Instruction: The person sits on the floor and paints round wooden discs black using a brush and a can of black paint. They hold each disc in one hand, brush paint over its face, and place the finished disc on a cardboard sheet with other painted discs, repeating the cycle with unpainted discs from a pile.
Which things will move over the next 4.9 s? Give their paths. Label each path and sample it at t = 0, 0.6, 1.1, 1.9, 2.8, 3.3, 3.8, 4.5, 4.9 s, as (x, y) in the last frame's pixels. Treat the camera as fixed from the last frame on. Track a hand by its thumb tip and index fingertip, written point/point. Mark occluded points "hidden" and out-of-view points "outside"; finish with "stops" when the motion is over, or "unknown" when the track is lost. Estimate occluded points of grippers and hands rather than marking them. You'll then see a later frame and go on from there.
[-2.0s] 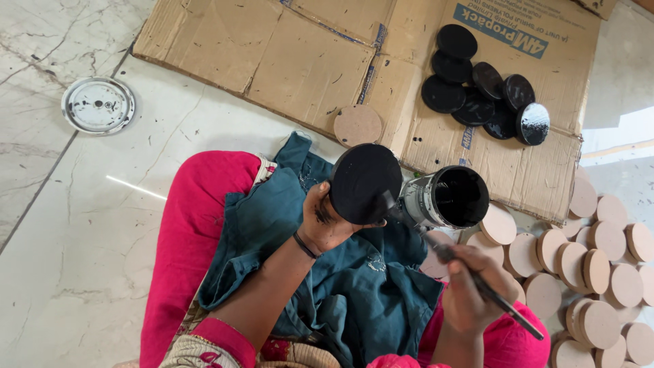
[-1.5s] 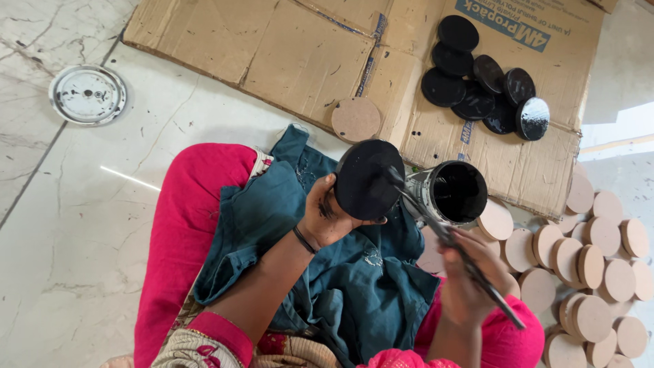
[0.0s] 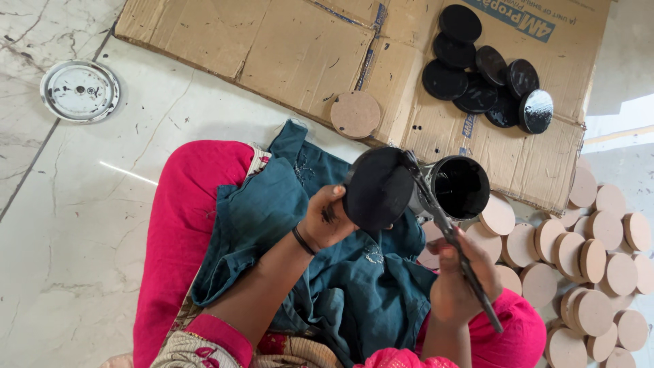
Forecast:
black painted wooden disc: (378, 188) (371, 182) (367, 177) (368, 178) (370, 180) (375, 179) (388, 187) stops
black paintbrush: (454, 241) (456, 267) (465, 259) (447, 274) (453, 279) (489, 286) (447, 256) (450, 278) (421, 268)
left hand: (341, 186)/(380, 184) (327, 183)/(367, 174) (321, 174)/(368, 164) (324, 174)/(369, 165) (328, 179)/(369, 172) (338, 197)/(366, 155) (385, 223)/(400, 162) (382, 218)/(394, 159) (380, 221)/(395, 162)
right hand: (444, 251)/(454, 233) (456, 265)/(461, 243) (463, 260)/(467, 246) (435, 277)/(444, 265) (435, 272)/(447, 266) (486, 278)/(488, 271) (437, 249)/(451, 250) (437, 262)/(447, 261) (408, 256)/(417, 251)

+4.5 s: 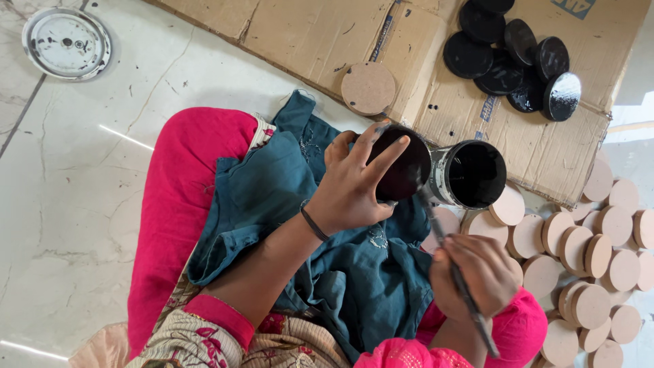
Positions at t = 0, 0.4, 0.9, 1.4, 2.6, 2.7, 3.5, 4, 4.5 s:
black painted wooden disc: (396, 164) (397, 166) (397, 168) (402, 173) (402, 179) (402, 180) (401, 178) (403, 180) (401, 175)
black paintbrush: (454, 266) (425, 254) (456, 270) (473, 245) (461, 245) (465, 237) (472, 237) (432, 241) (421, 252)
left hand: (387, 201)/(406, 140) (385, 203)/(406, 143) (384, 205)/(410, 146) (383, 208)/(406, 156) (381, 213)/(397, 183) (377, 214)/(395, 184) (378, 209)/(388, 179) (379, 216)/(382, 184) (377, 208)/(378, 182)
right hand: (442, 250)/(453, 249) (412, 241)/(422, 237) (429, 251)/(443, 247) (459, 231)/(474, 228) (445, 225)/(457, 220) (453, 223)/(468, 219) (462, 223)/(475, 220) (421, 230)/(435, 223) (405, 245)/(420, 240)

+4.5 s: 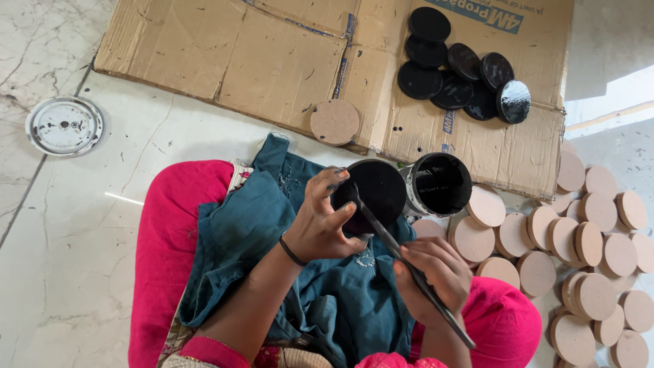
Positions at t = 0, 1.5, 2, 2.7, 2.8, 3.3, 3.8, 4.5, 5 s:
black painted wooden disc: (370, 195) (365, 194) (356, 187) (440, 62) (459, 49) (450, 39) (465, 35) stops
round wooden disc: (486, 206) (486, 206) (486, 206) (486, 206) (486, 206) (486, 206) (486, 206) (424, 220) (505, 198)
black paintbrush: (409, 266) (450, 252) (542, 231) (436, 213) (431, 225) (374, 242) (344, 215) hidden hidden
left hand: (365, 230)/(354, 205) (360, 231)/(345, 208) (345, 214)/(346, 180) (423, 94)/(436, 8) (444, 78)/outside (451, 56)/outside (480, 135)/(505, 130) (401, 219)/(410, 252) (446, 203)/(517, 223)
right hand: (393, 262)/(406, 254) (436, 242)/(447, 237) (532, 219)/(534, 218) (432, 208)/(433, 207) (420, 213)/(425, 215) (377, 247)/(386, 248) (345, 215)/(358, 215) (361, 209)/(364, 205) (373, 202)/(372, 198)

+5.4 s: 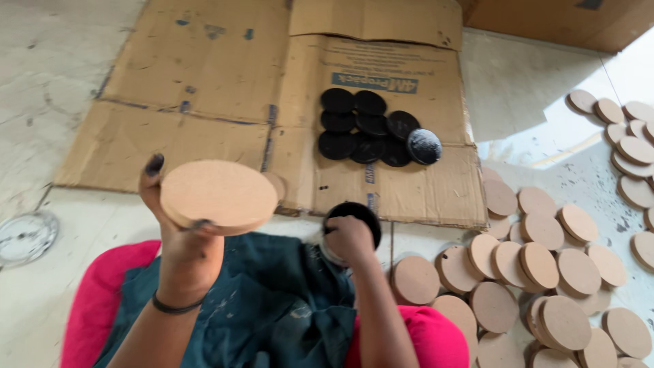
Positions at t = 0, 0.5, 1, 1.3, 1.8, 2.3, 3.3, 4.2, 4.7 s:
round wooden disc: (219, 195) (224, 251) (262, 259) (264, 255) (282, 247) (303, 246) (303, 251) (311, 254) (304, 251)
black paintbrush: hidden (399, 224) (400, 242) (387, 237) (431, 236) (436, 270) (393, 279) (381, 290) (382, 310)
left hand: (209, 222)/(161, 159) (178, 238)/(235, 210) (233, 237)/(282, 216) (234, 236)/(282, 217) (258, 229)/(299, 210) (284, 226)/(321, 214) (294, 228)/(326, 221) (302, 231)/(331, 225) (293, 224)/(332, 223)
right hand: (331, 232)/(327, 230) (382, 223)/(387, 218) (389, 234)/(393, 226) (383, 234)/(383, 223) (431, 226)/(430, 223) (446, 266)/(438, 263) (393, 282)/(394, 270) (378, 287)/(377, 276) (374, 306)/(376, 301)

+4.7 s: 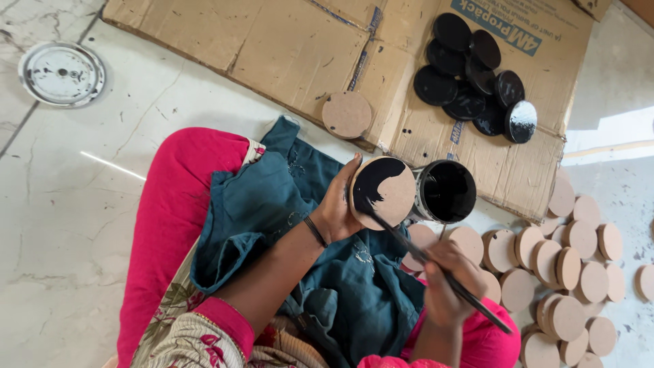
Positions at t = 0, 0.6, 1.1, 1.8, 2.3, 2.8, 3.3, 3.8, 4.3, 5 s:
round wooden disc: (383, 192) (384, 196) (383, 196) (377, 185) (382, 190) (384, 193) (381, 189) (379, 184) (374, 182) (365, 176)
black paintbrush: (435, 268) (459, 263) (461, 266) (464, 268) (430, 249) (422, 246) (430, 256) (442, 255) (427, 275) (420, 280)
left hand: (357, 156)/(396, 168) (362, 159)/(397, 172) (359, 156)/(396, 170) (342, 152)/(384, 156) (349, 156)/(390, 161) (356, 158)/(392, 165) (351, 157)/(388, 161) (347, 152)/(386, 156) (342, 151)/(381, 154) (332, 146)/(371, 146)
right hand: (429, 262)/(429, 258) (455, 262)/(453, 249) (456, 270)/(457, 255) (460, 265)/(463, 255) (423, 250)/(433, 240) (411, 244)/(422, 238) (418, 241)/(430, 241) (430, 252)/(444, 246) (416, 261)/(427, 258) (412, 259)/(422, 260)

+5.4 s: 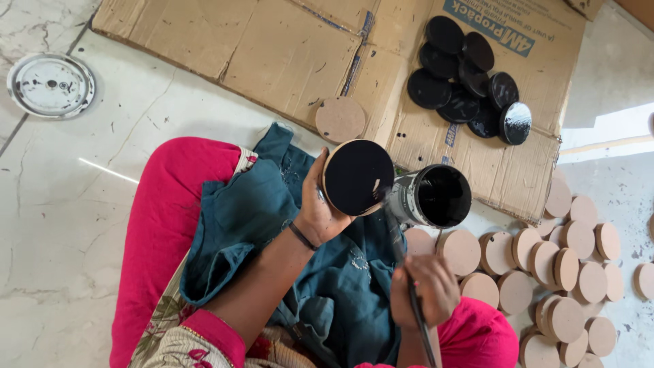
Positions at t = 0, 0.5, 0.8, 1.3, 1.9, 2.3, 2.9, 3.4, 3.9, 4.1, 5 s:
round wooden disc: (359, 178) (359, 178) (357, 175) (354, 172) (350, 168) (366, 177) (373, 179) (378, 182) (375, 178) (383, 188) (381, 189)
black paintbrush: (409, 279) (411, 288) (425, 265) (417, 273) (391, 278) (422, 253) (427, 276) (439, 265) (451, 255) (421, 247) (420, 246)
left hand: (322, 152)/(363, 146) (322, 149)/(363, 147) (319, 149)/(361, 146) (317, 144)/(358, 140) (311, 145)/(350, 139) (332, 149)/(367, 146) (338, 151)/(372, 147) (346, 151)/(382, 155) (338, 147)/(380, 149) (351, 153)/(390, 160) (354, 154)/(390, 161)
right hand: (399, 262)/(408, 257) (399, 275)/(410, 267) (419, 256)/(425, 250) (408, 258)/(417, 255) (386, 269)/(393, 263) (414, 259)/(420, 249) (424, 267)/(426, 261) (446, 265)/(441, 251) (456, 259)/(452, 247) (427, 256)/(430, 236) (417, 256)/(425, 236)

